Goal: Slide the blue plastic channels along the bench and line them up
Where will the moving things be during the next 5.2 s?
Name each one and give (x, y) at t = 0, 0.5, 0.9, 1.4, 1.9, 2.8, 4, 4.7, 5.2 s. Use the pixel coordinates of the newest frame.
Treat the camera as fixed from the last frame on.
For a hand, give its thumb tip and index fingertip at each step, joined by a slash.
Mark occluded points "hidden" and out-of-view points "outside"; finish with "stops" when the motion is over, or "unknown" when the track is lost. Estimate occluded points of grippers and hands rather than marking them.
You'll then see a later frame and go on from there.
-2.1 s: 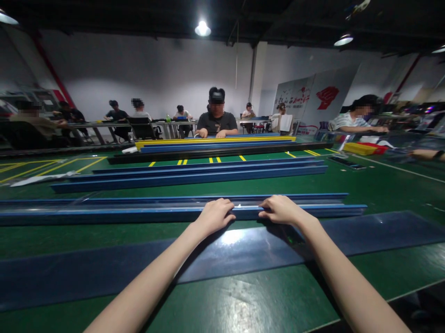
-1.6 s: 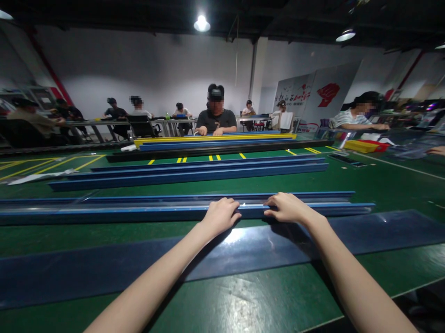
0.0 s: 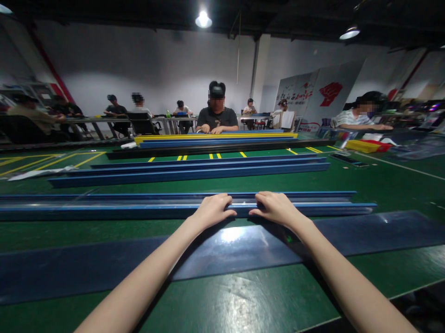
long blue plastic channel: (163, 205) (164, 205) (163, 206) (163, 205) (162, 206) (182, 205) (190, 205) (196, 205) (192, 204)
right hand: (251, 212)/(258, 207) (249, 211)/(254, 208) (248, 215)/(247, 208) (248, 213)/(248, 209) (249, 211)/(250, 211) (261, 211)/(268, 212) (258, 209)/(265, 213) (261, 209)/(264, 208) (257, 208)/(262, 209)

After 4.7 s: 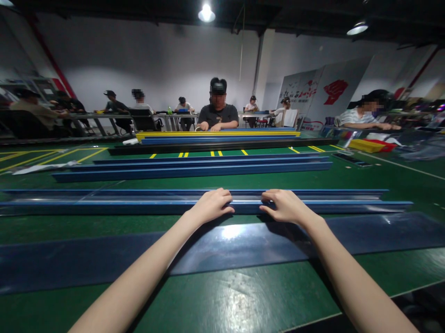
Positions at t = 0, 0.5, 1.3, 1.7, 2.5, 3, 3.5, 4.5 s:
right hand: (262, 207)/(265, 206) (258, 206)/(263, 207) (256, 207)/(257, 207) (255, 209)/(253, 205) (253, 208)/(252, 203) (253, 208)/(253, 204) stops

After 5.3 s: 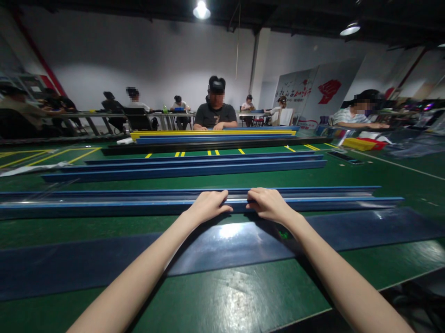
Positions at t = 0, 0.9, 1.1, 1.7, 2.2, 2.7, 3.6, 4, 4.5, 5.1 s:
long blue plastic channel: (191, 201) (213, 201) (210, 200) (215, 201) (224, 200) stops
right hand: (249, 204)/(251, 204) (261, 206)/(266, 202) (248, 208)/(253, 203) (259, 205)/(262, 204) (265, 205)/(268, 204) (252, 206)/(255, 204) (253, 206)/(260, 202) (252, 206)/(260, 203) (251, 206)/(251, 203) (251, 207)/(249, 203)

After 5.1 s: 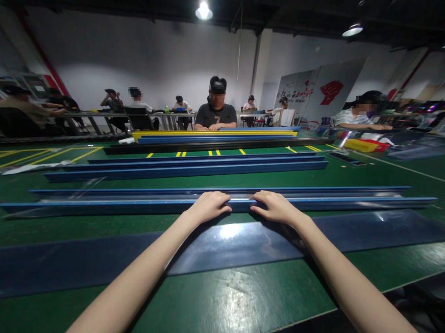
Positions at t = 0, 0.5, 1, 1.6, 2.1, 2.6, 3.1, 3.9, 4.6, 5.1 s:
long blue plastic channel: (224, 201) (224, 201) (224, 201) (224, 201) (224, 200) (224, 200) (224, 200) (224, 200) (224, 200) (236, 201)
right hand: (252, 208)/(250, 203) (252, 207)/(251, 203) (252, 207)/(251, 202) (251, 207)/(251, 202) (251, 206)/(251, 202) (252, 207)/(251, 203) (251, 207)/(251, 203) (252, 207)/(250, 202) (248, 204)/(250, 205) (263, 204)/(265, 205)

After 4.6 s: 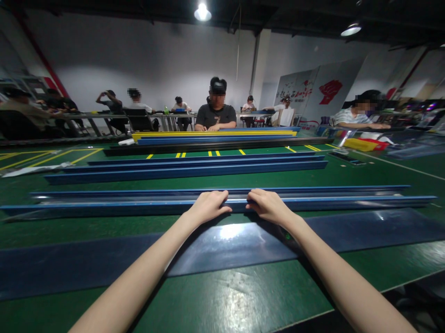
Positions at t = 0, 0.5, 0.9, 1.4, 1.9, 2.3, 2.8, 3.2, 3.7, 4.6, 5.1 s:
long blue plastic channel: (224, 201) (236, 201) (246, 200) (245, 200) (251, 201) (250, 200) (260, 199) stops
right hand: (248, 205)/(250, 205) (263, 204)/(265, 205) (269, 203)/(271, 203) (249, 207)/(254, 204) (250, 205)/(254, 204) (253, 205)/(258, 205) (261, 205)/(266, 204) (261, 205)/(266, 204) (258, 205)/(263, 204) (253, 207)/(252, 202) (253, 208)/(253, 204)

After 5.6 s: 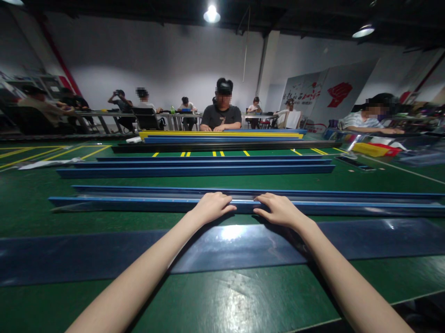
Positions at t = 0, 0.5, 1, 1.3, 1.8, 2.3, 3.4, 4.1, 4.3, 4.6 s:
long blue plastic channel: (264, 202) (264, 202) (263, 201) (264, 202) (264, 202) (264, 202) (266, 202) (280, 202) stops
right hand: (255, 210)/(255, 204) (255, 209)/(256, 203) (254, 208)/(256, 203) (254, 209)/(256, 203) (254, 209)/(255, 203) (254, 208)/(256, 203) (256, 205)/(260, 207) (260, 206)/(266, 206) (250, 207)/(256, 205) (249, 205)/(255, 206)

